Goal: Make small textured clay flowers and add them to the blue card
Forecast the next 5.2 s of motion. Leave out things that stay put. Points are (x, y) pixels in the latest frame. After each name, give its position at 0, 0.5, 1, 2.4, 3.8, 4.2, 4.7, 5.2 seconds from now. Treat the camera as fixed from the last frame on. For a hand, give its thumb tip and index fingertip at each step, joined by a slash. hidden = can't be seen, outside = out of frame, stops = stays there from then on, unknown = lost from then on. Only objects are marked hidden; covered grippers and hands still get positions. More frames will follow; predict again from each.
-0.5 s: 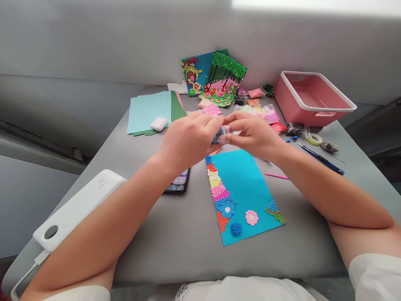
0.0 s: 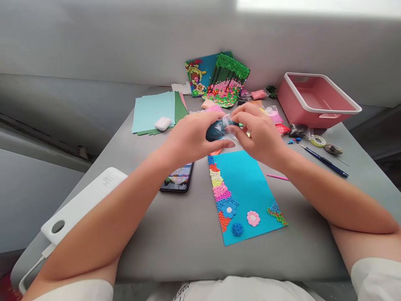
small clear bag of teal clay: (219, 130) (216, 122) (217, 120) (209, 123) (212, 124) (210, 123) (212, 131) (209, 121)
small piece of teal clay: hidden hidden hidden hidden hidden (233, 125) (239, 113) (245, 102)
left hand: (229, 139)/(220, 127) (222, 135)/(225, 120) (222, 132)/(222, 120) (236, 134)/(210, 123) (239, 135)/(224, 124) (241, 133)/(224, 124) (238, 145)/(227, 131) (238, 131)/(222, 125)
right hand: (227, 127)/(230, 134) (220, 128)/(228, 130) (230, 118)/(230, 124) (226, 131)/(218, 121) (222, 130)/(218, 124) (223, 129)/(222, 124) (222, 137)/(220, 138) (241, 104)/(242, 108)

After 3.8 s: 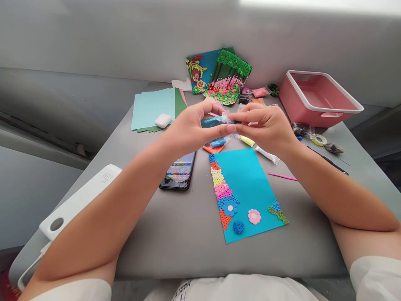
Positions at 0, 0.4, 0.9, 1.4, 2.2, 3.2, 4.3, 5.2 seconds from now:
small clear bag of teal clay: (215, 121) (214, 121) (215, 129) (212, 118) (214, 125) (218, 122) (217, 130) (219, 132)
small piece of teal clay: hidden (237, 122) (243, 111) (250, 99) (241, 117) (253, 115) (260, 124) (261, 121)
left hand: (243, 133)/(227, 121) (245, 131)/(227, 121) (242, 143)/(230, 129) (242, 129)/(225, 123) (234, 120)/(226, 122) (223, 103)/(226, 113) (241, 102)/(225, 134) (243, 115)/(235, 126)
right hand: (226, 128)/(221, 121) (227, 127)/(225, 121) (225, 135)/(223, 136) (245, 101)/(246, 105) (229, 125)/(226, 119) (245, 88)/(240, 103) (232, 122)/(227, 116) (233, 111)/(230, 109)

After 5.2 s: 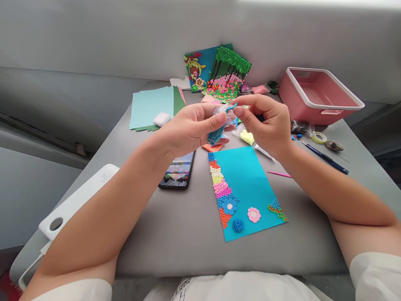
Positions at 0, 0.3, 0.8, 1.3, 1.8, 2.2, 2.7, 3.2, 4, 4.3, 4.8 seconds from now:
small clear bag of teal clay: (217, 130) (215, 128) (216, 118) (214, 112) (216, 115) (219, 134) (224, 123) (225, 128) (231, 132) (228, 135) (243, 122)
small piece of teal clay: (259, 118) (258, 122) (255, 129) (253, 136) (255, 127) (256, 122) (266, 108) (262, 114) (258, 116) hidden hidden
left hand: (242, 112)/(233, 124) (241, 107)/(228, 123) (233, 126)/(228, 109) (226, 124)/(224, 100) (232, 121)/(230, 110) (240, 109)/(226, 136) (228, 108)/(222, 110) (225, 111)/(221, 116) (228, 121)/(227, 126) (224, 120)/(227, 123) (240, 178)/(245, 174)
right hand: (232, 108)/(228, 106) (231, 112)/(227, 116) (226, 108)/(236, 130) (223, 119)/(221, 125) (221, 132)/(220, 127) (227, 128)/(237, 133) (229, 108)/(238, 106) (227, 114)/(236, 118) (225, 121)/(235, 124) (228, 122)/(231, 124) (261, 97)/(253, 99)

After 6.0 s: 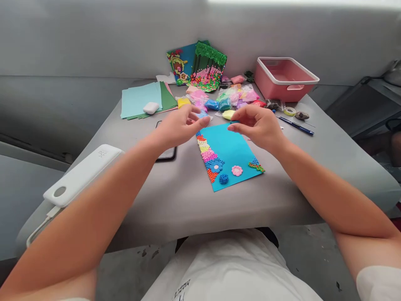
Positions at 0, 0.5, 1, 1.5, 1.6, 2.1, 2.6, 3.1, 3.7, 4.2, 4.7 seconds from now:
small piece of teal clay: hidden (234, 125) (231, 140) (224, 140) (224, 140) (224, 139) (225, 138) hidden hidden hidden hidden
left hand: (208, 119)/(198, 116) (214, 129)/(210, 133) (217, 133)/(215, 137) (224, 139)/(219, 140) (228, 144)/(217, 138) (228, 143)/(217, 138) (220, 135)/(217, 134) (213, 133)/(222, 134) unknown
right hand: (226, 124)/(231, 123) (231, 127)/(225, 127) (228, 135)/(227, 139) (223, 145)/(217, 141) (221, 147)/(211, 144) (221, 146)/(214, 146) (227, 137)/(224, 135) (227, 134)/(221, 137) unknown

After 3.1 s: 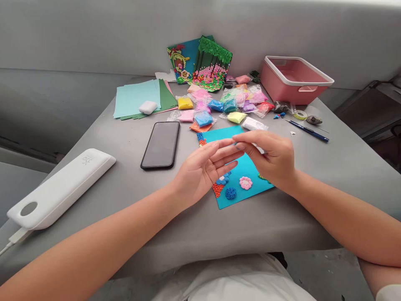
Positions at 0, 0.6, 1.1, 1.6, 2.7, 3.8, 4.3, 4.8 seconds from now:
small piece of teal clay: hidden hidden hidden hidden hidden hidden (229, 153) (226, 138)

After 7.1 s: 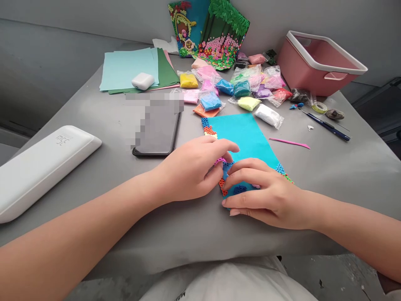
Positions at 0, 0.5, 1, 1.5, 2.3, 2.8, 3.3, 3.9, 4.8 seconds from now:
small piece of teal clay: (226, 207) (229, 205) (229, 205) (237, 198) (257, 179) (262, 182) (262, 183) (265, 190) (266, 191)
left hand: (218, 160)/(236, 155) (220, 162)/(237, 159) (227, 165)/(237, 155) (231, 178)/(238, 156) (265, 198)/(258, 158) (265, 192)/(262, 152) (265, 186)/(262, 153) (267, 200)/(264, 161) (271, 195)/(267, 154)
right hand: (231, 210)/(226, 208) (229, 220)/(224, 202) (230, 212)/(226, 203) (240, 220)/(235, 219) (252, 178)/(265, 150) (257, 184)/(283, 148) (257, 185)/(296, 146) unknown

